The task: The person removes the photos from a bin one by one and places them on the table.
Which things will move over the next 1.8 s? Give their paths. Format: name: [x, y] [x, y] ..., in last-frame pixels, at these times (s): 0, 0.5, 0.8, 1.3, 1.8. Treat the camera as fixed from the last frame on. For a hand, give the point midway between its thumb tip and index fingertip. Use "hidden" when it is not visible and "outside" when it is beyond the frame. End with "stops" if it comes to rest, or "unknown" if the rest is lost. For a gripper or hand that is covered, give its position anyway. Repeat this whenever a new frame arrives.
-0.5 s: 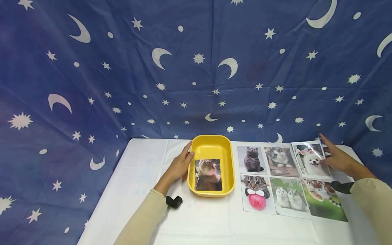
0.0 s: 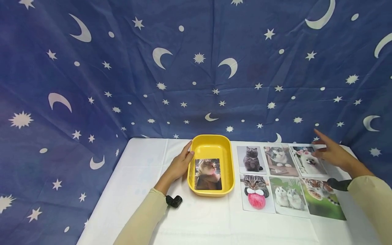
right hand: [310, 141] [246, 135] [214, 146] [205, 157] unknown

